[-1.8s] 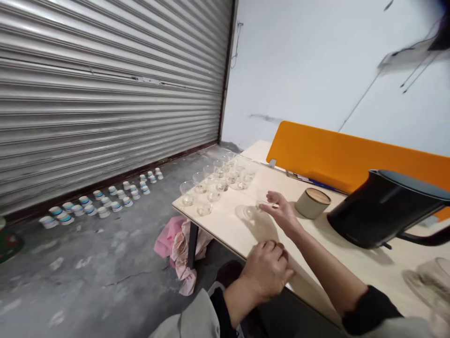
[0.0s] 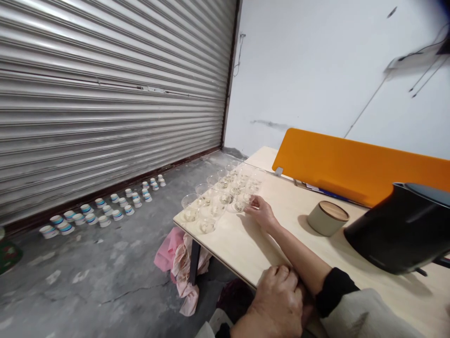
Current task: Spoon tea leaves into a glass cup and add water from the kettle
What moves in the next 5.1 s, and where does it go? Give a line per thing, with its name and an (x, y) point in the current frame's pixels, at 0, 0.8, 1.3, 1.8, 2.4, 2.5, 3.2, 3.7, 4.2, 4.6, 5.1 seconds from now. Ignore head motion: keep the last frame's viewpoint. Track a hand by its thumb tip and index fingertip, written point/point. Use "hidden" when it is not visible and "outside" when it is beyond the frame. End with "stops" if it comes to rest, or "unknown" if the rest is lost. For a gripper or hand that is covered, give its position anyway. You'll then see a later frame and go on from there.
clear cup: hidden outside outside outside (367, 282) (345, 263) (326, 246) (327, 247) (331, 258) (330, 249) (330, 249)
left hand: (315, 309)/(302, 292) (301, 305)/(303, 289) (299, 305)/(300, 288) (301, 305)/(302, 289) (301, 303)/(303, 286) (302, 303)/(304, 285) (302, 303)/(303, 284) (305, 285)/(300, 262) (331, 277)/(316, 243) (321, 270)/(308, 240) (318, 269)/(303, 238)
right hand: (243, 208)/(250, 201) outside outside unknown

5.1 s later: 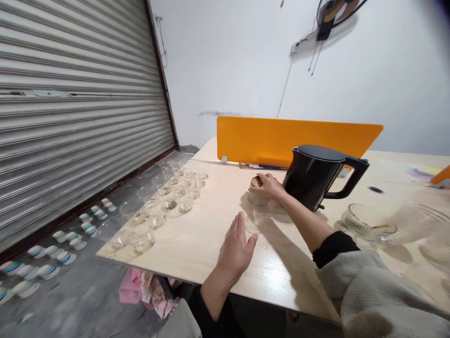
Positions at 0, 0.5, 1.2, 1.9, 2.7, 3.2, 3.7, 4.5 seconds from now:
beige ceramic tea canister: (258, 191) (273, 179) (264, 253) (274, 257) stops
round wooden lid: (259, 181) (281, 168) (268, 244) (294, 223) (325, 261) stops
long golden spoon: (376, 227) (376, 227) (376, 227) (376, 227) (376, 227) (374, 225) (360, 252) (300, 259)
left hand: (254, 235)/(242, 213) (249, 228)/(236, 207) (280, 272)/(257, 227) (284, 275)/(263, 233) stops
right hand: (249, 189)/(255, 175) (270, 173)/(279, 154) (260, 257)/(257, 221) (290, 228)/(284, 209) (366, 237)/(386, 224) (380, 222)/(373, 226) (376, 270)/(364, 260) (309, 261)/(298, 262)

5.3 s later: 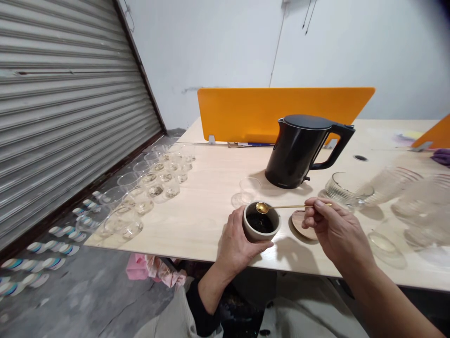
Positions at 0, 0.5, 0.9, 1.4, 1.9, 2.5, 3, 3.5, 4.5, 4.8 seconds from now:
round wooden lid: (302, 224) (302, 224) (302, 224) (302, 224) (302, 224) (302, 224) (302, 224) (302, 224) (286, 218) (268, 224)
long golden spoon: (290, 207) (290, 206) (291, 203) (291, 191) (274, 180) (267, 184) (353, 182) (355, 187) (358, 193) (358, 193)
left hand: (269, 242)/(250, 207) (270, 242)/(250, 206) (270, 242)/(250, 207) (271, 241)/(250, 207) (269, 242)/(249, 206) (268, 242)/(248, 206) (266, 241)/(248, 207) (266, 240)/(248, 208) (280, 250)/(256, 212) (280, 245)/(256, 212)
right hand: (313, 200)/(308, 202) (312, 199)/(308, 201) (311, 199)/(310, 199) (313, 188)/(312, 188) (286, 175)/(282, 178) (273, 185)/(267, 187) (376, 188)/(364, 183) unknown

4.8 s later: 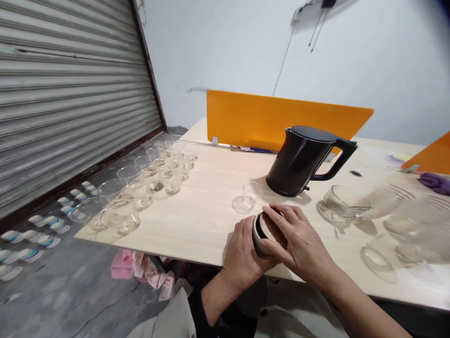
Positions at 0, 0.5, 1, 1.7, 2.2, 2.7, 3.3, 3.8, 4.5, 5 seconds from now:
beige ceramic tea canister: (265, 238) (264, 236) (282, 196) (248, 172) stops
round wooden lid: (272, 230) (266, 230) (297, 188) (252, 162) stops
black electric kettle: (300, 161) (300, 161) (300, 161) (300, 161) (300, 161) (300, 161) (300, 161) (300, 161) (301, 167) (321, 202)
left hand: (281, 253)/(259, 218) (276, 249)/(261, 219) (280, 258)/(257, 216) (277, 252)/(262, 222) (270, 248)/(263, 224) (259, 236)/(248, 208) (248, 223)/(237, 202) (248, 225)/(243, 211) (266, 248)/(270, 235) (293, 240)/(272, 204)
right hand: (261, 239)/(261, 208) (257, 239)/(255, 211) (282, 195)/(284, 166) (243, 165)/(245, 156) (238, 168)/(243, 156) (275, 177)/(261, 180) (267, 185)/(251, 194) (332, 173)/(319, 170) (338, 152)/(340, 162) (388, 190)/(390, 204)

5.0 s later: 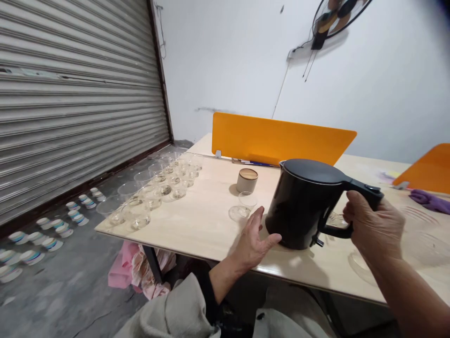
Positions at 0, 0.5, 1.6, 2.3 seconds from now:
black electric kettle: (303, 205) (307, 223) (303, 224) (300, 223)
left hand: (280, 236)/(264, 208) (306, 240)/(288, 216) (293, 230)/(287, 220) (289, 231)/(285, 218)
right hand: (349, 193)/(354, 205) (330, 179)/(340, 188) (290, 170)/(307, 178) (279, 170)/(300, 178)

